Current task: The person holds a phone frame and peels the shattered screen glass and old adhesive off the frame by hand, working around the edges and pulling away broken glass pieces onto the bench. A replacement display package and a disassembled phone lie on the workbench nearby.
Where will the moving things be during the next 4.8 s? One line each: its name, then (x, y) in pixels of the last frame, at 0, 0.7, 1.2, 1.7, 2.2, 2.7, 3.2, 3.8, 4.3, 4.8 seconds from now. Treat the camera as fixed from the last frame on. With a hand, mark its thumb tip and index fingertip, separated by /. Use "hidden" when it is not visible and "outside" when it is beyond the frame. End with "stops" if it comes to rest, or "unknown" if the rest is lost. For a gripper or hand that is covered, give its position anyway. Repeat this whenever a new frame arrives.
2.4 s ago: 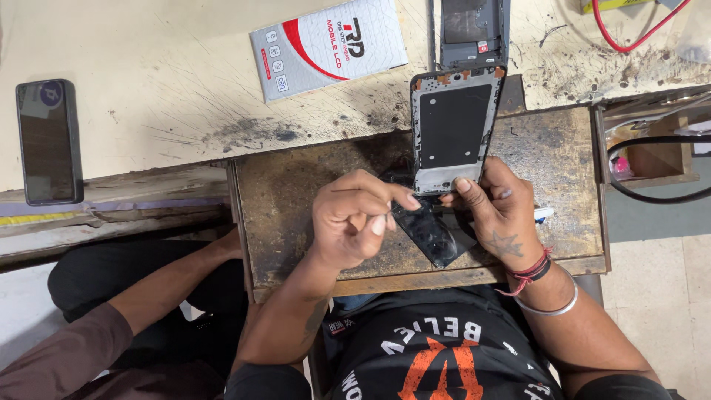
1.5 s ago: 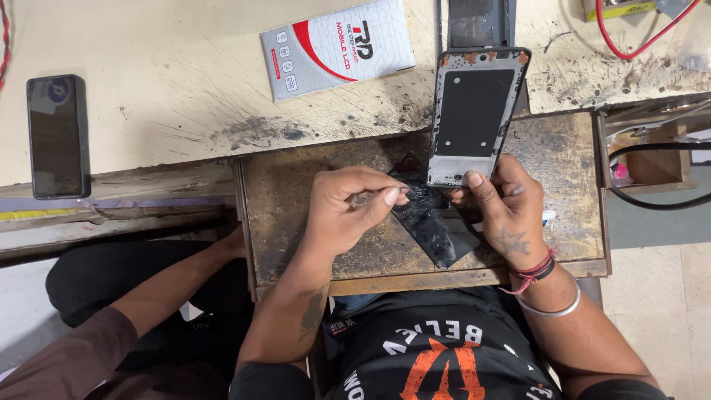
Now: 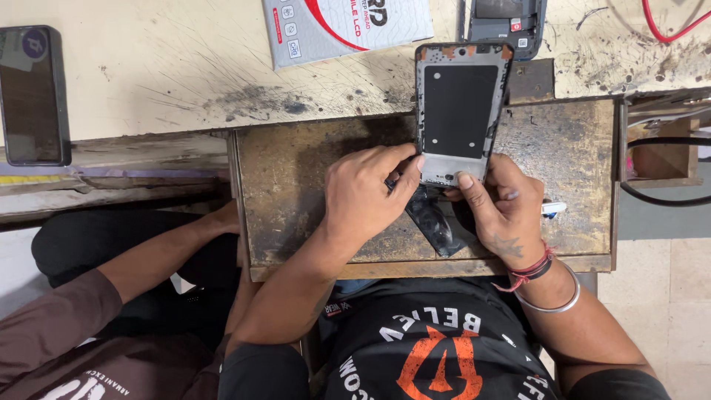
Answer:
gray phone frame with black center pad: (459, 116) (418, 146) (413, 153) (409, 153) (410, 153) (434, 141) (470, 108) (466, 113) (458, 118) (432, 136)
left hand: (420, 161)/(413, 148) (401, 165)/(392, 177) (400, 168)/(393, 175) (400, 172)/(391, 179) (400, 173)/(393, 174) (405, 187)/(398, 184) (402, 165)/(399, 156) (405, 160)/(406, 145) (404, 153)/(390, 154) (408, 157)/(403, 148)
right hand: (463, 175)/(466, 167) (444, 192)/(453, 177) (447, 189)/(456, 175) (447, 188)/(455, 174) (455, 182)/(460, 171) (463, 177)/(469, 163) (475, 166)/(476, 160) (473, 168)/(475, 159) (469, 172)/(470, 164) (458, 180)/(469, 163)

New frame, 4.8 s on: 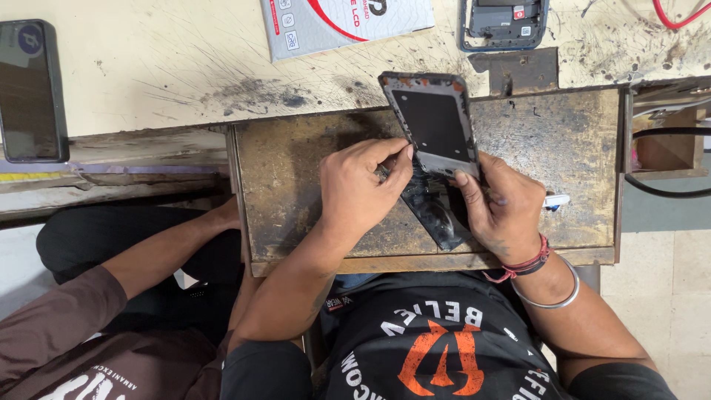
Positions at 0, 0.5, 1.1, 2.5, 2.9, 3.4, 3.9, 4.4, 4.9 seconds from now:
gray phone frame with black center pad: (433, 128) (396, 153) (401, 147) (413, 146) (427, 128) (421, 132) (403, 150) (409, 143) (425, 140)
left hand: (409, 150)/(404, 140) (407, 161)/(392, 159) (404, 159)/(389, 160) (400, 174)/(384, 173) (401, 161)/(398, 157) (406, 153)/(400, 145) (405, 157)/(390, 164) (401, 163)/(391, 166) (405, 177)/(394, 178)
right hand: (460, 172)/(471, 155) (454, 188)/(447, 168) (447, 183)/(445, 166) (451, 179)/(460, 159) (459, 170)/(466, 150) (456, 173)/(467, 152) (448, 182)/(447, 165) (452, 179)/(460, 161) (461, 173)/(471, 152)

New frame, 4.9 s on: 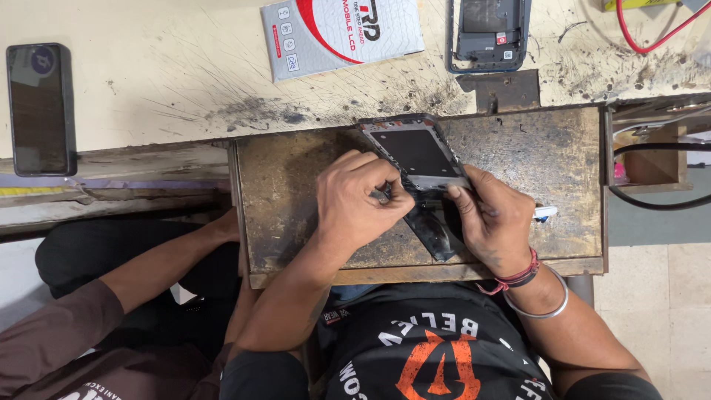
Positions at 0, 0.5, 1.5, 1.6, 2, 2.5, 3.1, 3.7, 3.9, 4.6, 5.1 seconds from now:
gray phone frame with black center pad: (419, 154) (445, 123) (476, 110) (479, 110) (479, 109) (443, 129) (400, 153) (407, 151) (409, 149) (413, 141) (435, 127)
left hand: (400, 189)/(390, 190) (413, 207)/(411, 204) (388, 165)/(394, 156) (385, 163)/(389, 152) (389, 169)/(380, 156) (412, 167)/(407, 156) (403, 171)/(394, 169) (399, 176)/(385, 178) (399, 180)/(383, 182) (398, 184)/(389, 185) (397, 191)/(392, 193)
right hand: (453, 186)/(462, 166) (466, 173)/(469, 159) (478, 168)/(476, 156) (481, 169)/(478, 154) (481, 170)/(477, 156) (462, 178)/(465, 162) (440, 196)/(442, 180) (443, 192)/(451, 175) (447, 189)/(454, 170) (449, 186)/(453, 168) (462, 179)/(463, 160)

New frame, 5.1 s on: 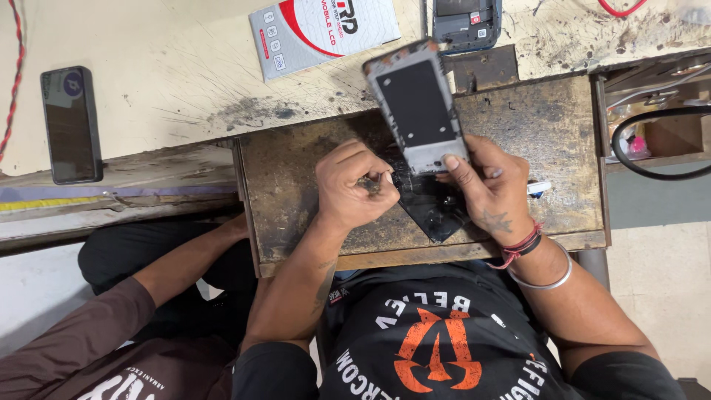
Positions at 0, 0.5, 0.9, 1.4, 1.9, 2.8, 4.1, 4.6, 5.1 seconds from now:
gray phone frame with black center pad: (420, 109) (438, 100) (448, 94) (439, 101) (420, 119) (401, 138) (426, 136) (447, 118) (465, 107)
left hand: (386, 173)/(381, 174) (377, 151)/(371, 166) (376, 153)/(380, 156) (380, 134)/(372, 146) (371, 115)/(366, 104) (367, 129)/(350, 140) (380, 133)/(376, 141) (396, 160)/(390, 163) (182, 365)/(191, 349)
right hand: (449, 157)/(450, 139) (461, 155)/(460, 138) (462, 152)/(459, 134) (460, 155)/(457, 138) (450, 165)/(449, 146) (439, 173)/(443, 155) (431, 176)/(453, 171) (447, 165)/(465, 162) (459, 155)/(475, 151)

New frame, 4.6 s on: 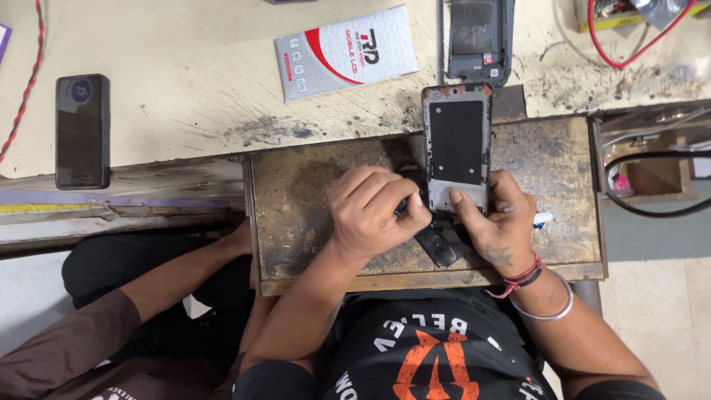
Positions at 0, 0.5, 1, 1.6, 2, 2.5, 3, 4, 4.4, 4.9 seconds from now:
gray phone frame with black center pad: (458, 149) (475, 140) (467, 149) (463, 154) (465, 151) (466, 153) (431, 174) (434, 173) (456, 152) (466, 148)
left hand: (414, 187)/(408, 189) (187, 390)/(197, 372) (338, 200)/(340, 210) (429, 175)/(422, 163) (431, 188)/(426, 162) (426, 190)/(424, 177) (419, 192)/(409, 197) (414, 195)/(406, 199) (408, 194)/(404, 196) (403, 176)/(408, 166)
right hand: (456, 193)/(474, 192) (468, 185)/(483, 182) (464, 192)/(479, 187) (461, 201)/(478, 197) (463, 200)/(478, 194) (459, 199)/(477, 196) (441, 208)/(465, 212) (444, 208)/(464, 200) (459, 193)/(479, 190) (465, 196)/(483, 193)

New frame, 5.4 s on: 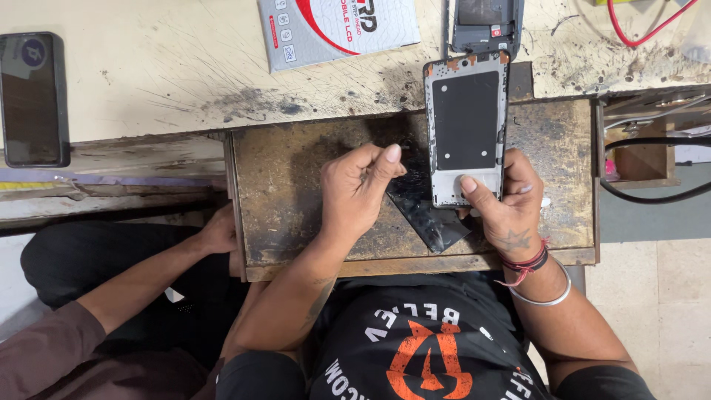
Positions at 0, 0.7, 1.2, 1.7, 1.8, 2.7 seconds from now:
gray phone frame with black center pad: (467, 129) (427, 159) (416, 174) (422, 168) (429, 170) (413, 248)
left hand: (399, 152)/(399, 161) (370, 129)/(367, 121) (363, 137)/(354, 145) (358, 153)/(350, 154) (355, 144)/(356, 149) (363, 209)/(438, 187)
right hand: (466, 179)/(483, 175) (443, 202)/(457, 193) (433, 205)/(452, 200) (446, 208)/(460, 204) (450, 210)/(464, 205) (465, 206)/(465, 190)

